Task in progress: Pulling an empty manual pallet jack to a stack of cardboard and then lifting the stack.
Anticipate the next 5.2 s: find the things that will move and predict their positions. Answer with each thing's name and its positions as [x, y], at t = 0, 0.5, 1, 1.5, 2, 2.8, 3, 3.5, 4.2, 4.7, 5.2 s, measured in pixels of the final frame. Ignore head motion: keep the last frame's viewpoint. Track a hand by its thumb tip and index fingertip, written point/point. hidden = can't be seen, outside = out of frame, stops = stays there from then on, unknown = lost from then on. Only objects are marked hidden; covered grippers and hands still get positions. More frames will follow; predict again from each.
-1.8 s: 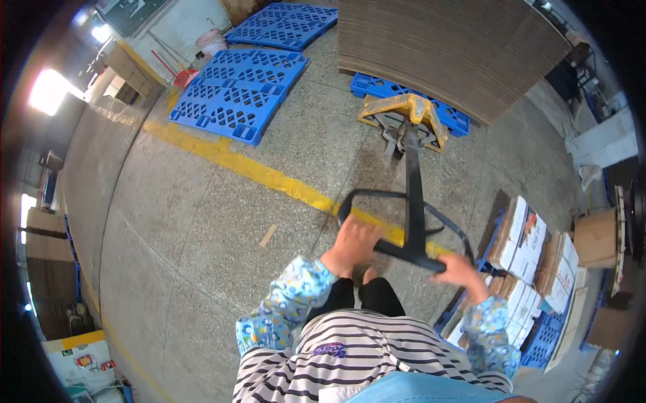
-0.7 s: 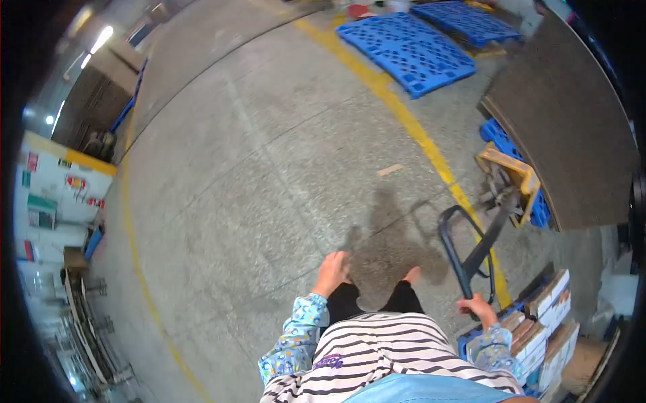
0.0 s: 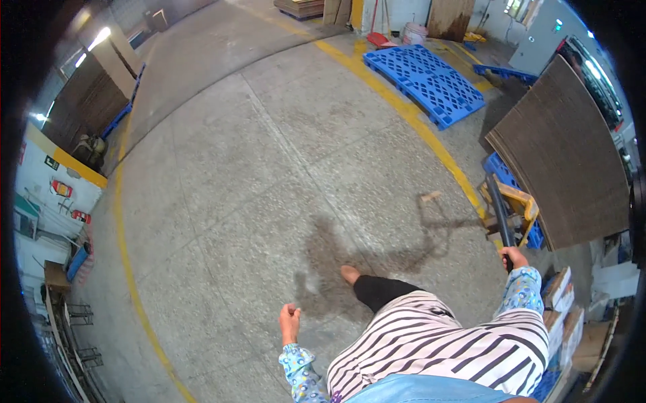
yellow manual pallet jack with black handle: [512, 212] [479, 214] [420, 222] [345, 200] [258, 168] [192, 142] [188, 133] [162, 125] [157, 111] [161, 92] [158, 86]
tall stack of brown cardboard sheets: [563, 156] [548, 149] [515, 142] [434, 103] [306, 70] [198, 72] [191, 68] [151, 79] [147, 78] [154, 59] [148, 57]
blue plastic pallet: [516, 193] [486, 191] [437, 192] [359, 173] [271, 139] [200, 120] [196, 112] [165, 111] [159, 100] [163, 82] [159, 77]
left hand: [299, 310]/[293, 307] [248, 303]/[246, 301] [207, 307]/[207, 306] [198, 260]/[199, 259] [164, 244]/[165, 244] [153, 166]/[155, 165] [151, 167]/[153, 167] [151, 164]/[151, 164] [154, 133]/[155, 134] [158, 130]/[159, 131] [164, 104]/[165, 104]
right hand: [499, 250]/[505, 255] [466, 265]/[471, 270] [391, 267]/[398, 276] [308, 254]/[310, 263] [225, 218]/[223, 225] [177, 169]/[174, 175] [174, 158]/[171, 163] [158, 140]/[155, 145] [157, 113]/[155, 117] [161, 93]/[158, 97] [165, 81]/[163, 85]

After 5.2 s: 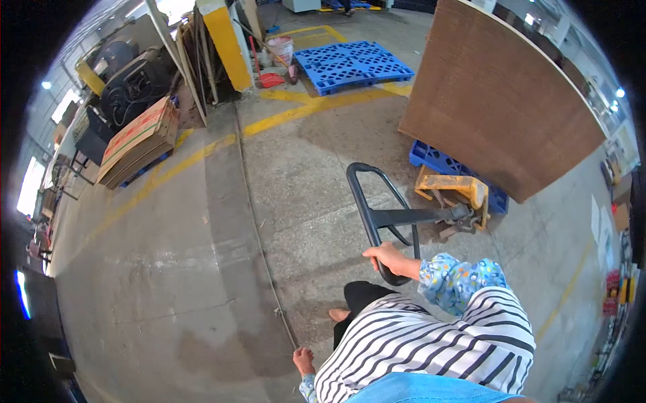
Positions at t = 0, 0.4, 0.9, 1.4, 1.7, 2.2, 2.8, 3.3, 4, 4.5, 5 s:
yellow manual pallet jack with black handle: [452, 204] [437, 204] [424, 172] [409, 137] [398, 124] [379, 103] [338, 77] [305, 73] [190, 96] [126, 116] [82, 151]
tall stack of brown cardboard sheets: [497, 101] [486, 99] [468, 64] [451, 24] [439, 6] outside outside outside outside [145, 3] [77, 62]
blue plastic pallet: [460, 171] [447, 169] [432, 137] [416, 99] [405, 86] [384, 68] [337, 47] [305, 46] [200, 66] [137, 91] [88, 129]
left hand: [305, 349]/[305, 347] [293, 337]/[293, 336] [265, 322]/[265, 321] [239, 307]/[240, 306] [218, 299]/[220, 299] [200, 285]/[203, 286] [167, 272]/[170, 274] [139, 264]/[142, 264] [119, 311]/[122, 311] [104, 297]/[107, 297] [91, 296]/[94, 298]
right hand: [366, 254]/[373, 262] [340, 246]/[346, 255] [315, 223]/[320, 234] [301, 193]/[305, 206] [299, 177]/[305, 189] [302, 143]/[308, 154] [313, 140]/[317, 146] [286, 136]/[288, 140] [173, 155]/[170, 160] [119, 168]/[114, 172] [83, 193]/[79, 197]

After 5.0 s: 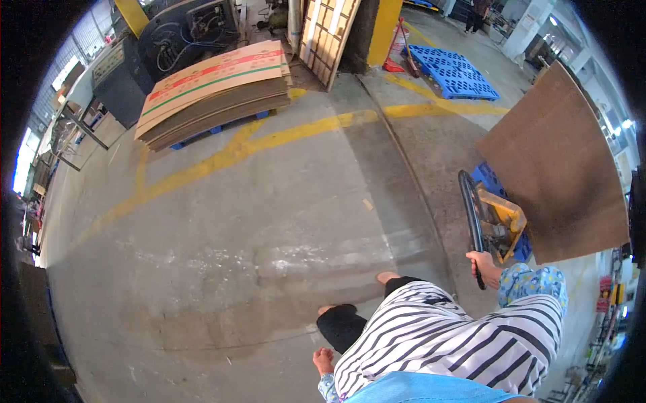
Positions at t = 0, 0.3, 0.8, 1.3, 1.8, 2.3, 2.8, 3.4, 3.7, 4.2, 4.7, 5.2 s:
yellow manual pallet jack with black handle: [499, 224] [470, 241] [357, 221] [271, 213] [76, 235] [106, 223] [79, 238] [52, 238] [53, 238] [51, 230] [42, 227] [38, 226]
tall stack of brown cardboard sheets: [560, 169] [556, 195] [434, 110] [295, 105] [53, 187] [77, 157] [49, 189] [32, 206] [35, 207] [34, 200] [29, 202] hidden
blue plastic pallet: [503, 201] [460, 195] [355, 186] [276, 195] [76, 228] [103, 212] [76, 226] [50, 228] [50, 230] [48, 223] [41, 219] [38, 218]
left hand: [323, 348]/[323, 347] [279, 358]/[281, 357] [233, 354]/[235, 353] [171, 348]/[174, 348] [112, 313]/[114, 314] [90, 315]/[92, 315] [67, 298]/[68, 299] [60, 307]/[61, 308] [57, 303]/[58, 304] [46, 266]/[47, 266] [44, 272]/[45, 273] [39, 256]/[40, 257]
right hand: [468, 254]/[475, 261] [435, 268]/[443, 276] [343, 242]/[352, 253] [276, 240]/[281, 249] [86, 269]/[86, 273] [106, 235]/[106, 240] [79, 252]/[79, 256] [52, 242]/[52, 246] [51, 247]/[51, 250] [50, 240]/[50, 242] [41, 235]/[41, 237] [37, 230]/[36, 232]

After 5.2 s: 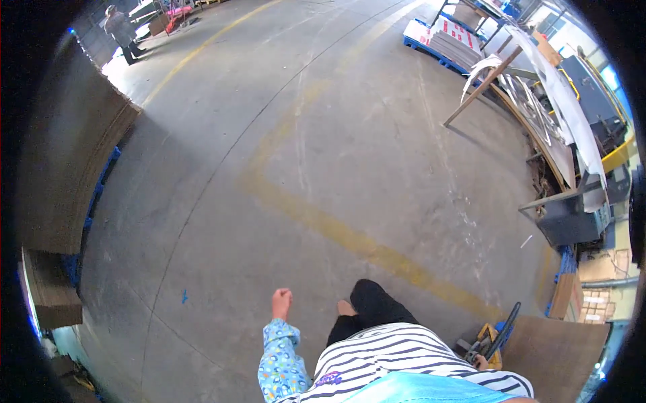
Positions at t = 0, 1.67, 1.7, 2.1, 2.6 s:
yellow manual pallet jack with black handle: [487, 345] [322, 74] [319, 70] [300, 39] [301, 14]
tall stack of brown cardboard sheets: [553, 355] [374, 27] [368, 22] [323, 3] outside
blue plastic pallet: [504, 333] [348, 61] [345, 57] [320, 31] [318, 8]
left hand: [289, 293]/[289, 292] [217, 92]/[218, 94] [217, 89]/[218, 91] [225, 60]/[225, 62] [247, 35]/[247, 37]
right hand: [480, 356]/[479, 363] [306, 81]/[302, 84] [303, 77]/[298, 80] [284, 46]/[279, 48] [292, 20]/[288, 20]

